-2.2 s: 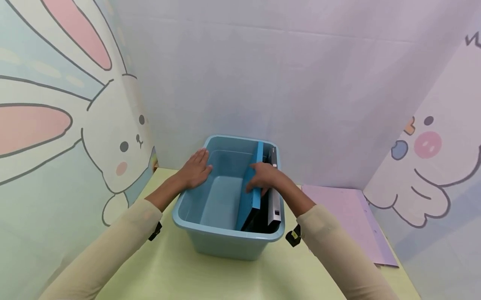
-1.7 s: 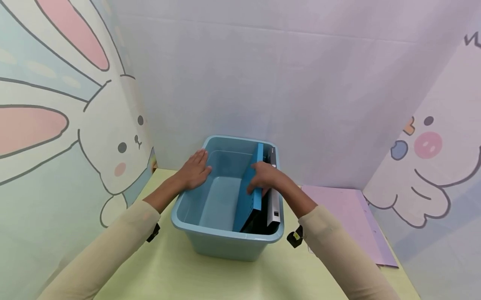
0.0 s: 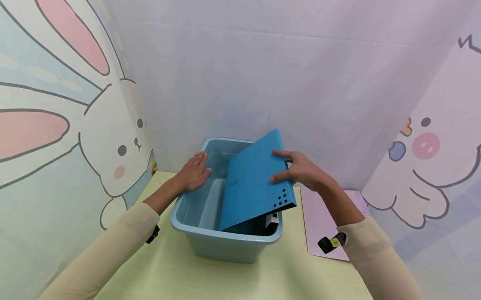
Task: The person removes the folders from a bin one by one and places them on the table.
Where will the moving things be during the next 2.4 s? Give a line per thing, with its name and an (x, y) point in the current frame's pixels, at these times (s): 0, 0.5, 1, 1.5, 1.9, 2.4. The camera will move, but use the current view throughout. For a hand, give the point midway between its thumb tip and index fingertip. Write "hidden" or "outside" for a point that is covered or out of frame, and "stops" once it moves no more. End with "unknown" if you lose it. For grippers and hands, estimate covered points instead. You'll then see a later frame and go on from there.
blue folder: (256, 182) (264, 178) (281, 178) (308, 176) (322, 180) (335, 184)
right hand: (273, 165) (289, 164) (310, 169) (339, 170) (355, 174) (368, 180)

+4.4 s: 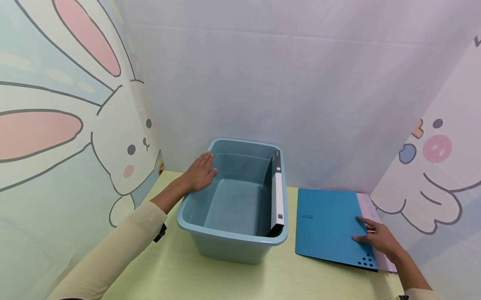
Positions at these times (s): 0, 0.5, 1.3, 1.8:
right hand: (360, 230) (360, 232) (349, 223) (324, 205)

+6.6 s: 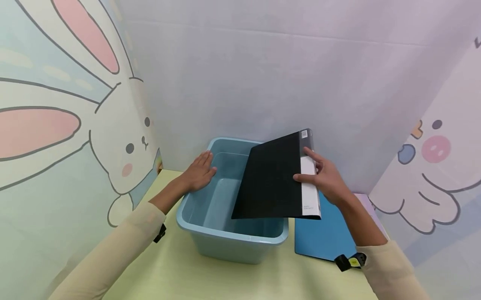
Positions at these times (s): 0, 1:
black folder with white spine label: (277, 179) (312, 187)
right hand: (302, 161) (344, 175)

